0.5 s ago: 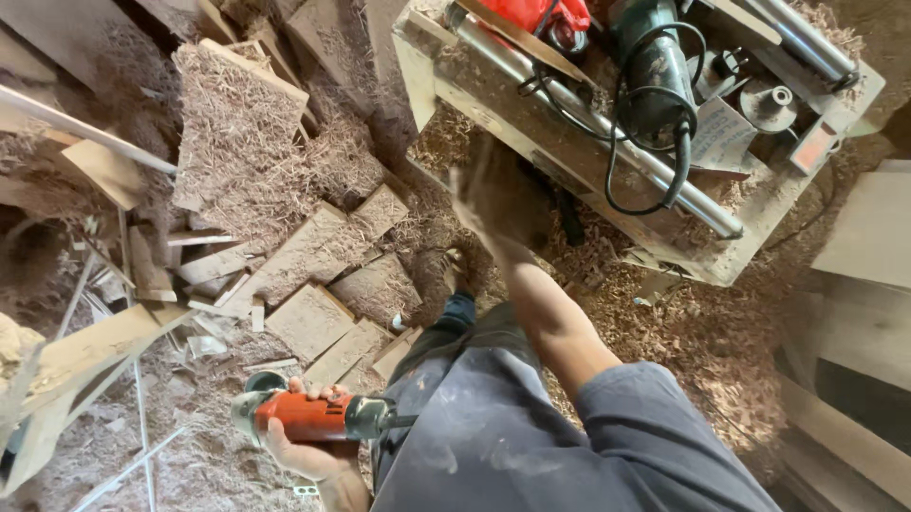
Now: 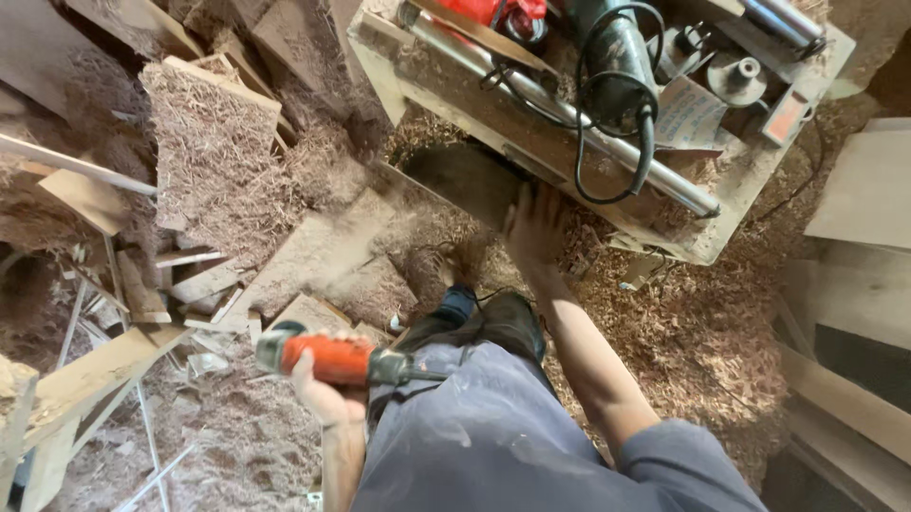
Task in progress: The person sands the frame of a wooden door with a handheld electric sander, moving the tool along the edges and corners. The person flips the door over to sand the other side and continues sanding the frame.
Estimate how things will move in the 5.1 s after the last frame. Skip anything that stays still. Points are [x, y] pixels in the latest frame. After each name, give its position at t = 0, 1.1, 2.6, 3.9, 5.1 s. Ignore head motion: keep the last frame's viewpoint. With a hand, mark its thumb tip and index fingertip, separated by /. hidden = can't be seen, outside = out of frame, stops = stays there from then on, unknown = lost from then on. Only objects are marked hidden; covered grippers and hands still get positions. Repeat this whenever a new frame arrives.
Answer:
red electric sander: [330, 358] [490, 79] [296, 285] hidden hidden
green-handled screwdriver: hidden [591, 215] [409, 470] outside hidden
left hand: [312, 351]/[324, 333] [486, 90]/[457, 115] outside outside outside
right hand: [507, 210]/[520, 186] [586, 223]/[602, 200] [408, 484]/[405, 477] outside outside

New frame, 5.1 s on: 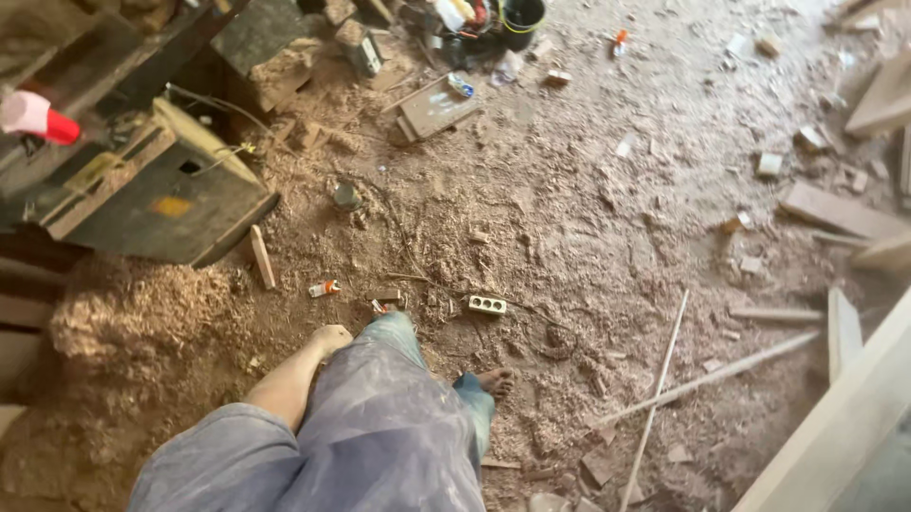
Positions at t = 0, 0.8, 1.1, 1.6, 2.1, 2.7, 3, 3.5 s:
dark brown sandpaper piece: hidden hidden [277, 66] [301, 73] [415, 124] [694, 499] outside outside
left hand: [360, 341]/[357, 343] [314, 228]/[323, 243] [311, 136]/[312, 138] [327, 102]/[321, 90] [405, 139]/[414, 138] [637, 371]/[623, 378] outside outside
right hand: [622, 446]/[616, 441] [526, 360]/[522, 359] [527, 330]/[524, 331] [534, 389]/[535, 394] [527, 299]/[532, 297] [653, 454]/[673, 441] outside outside

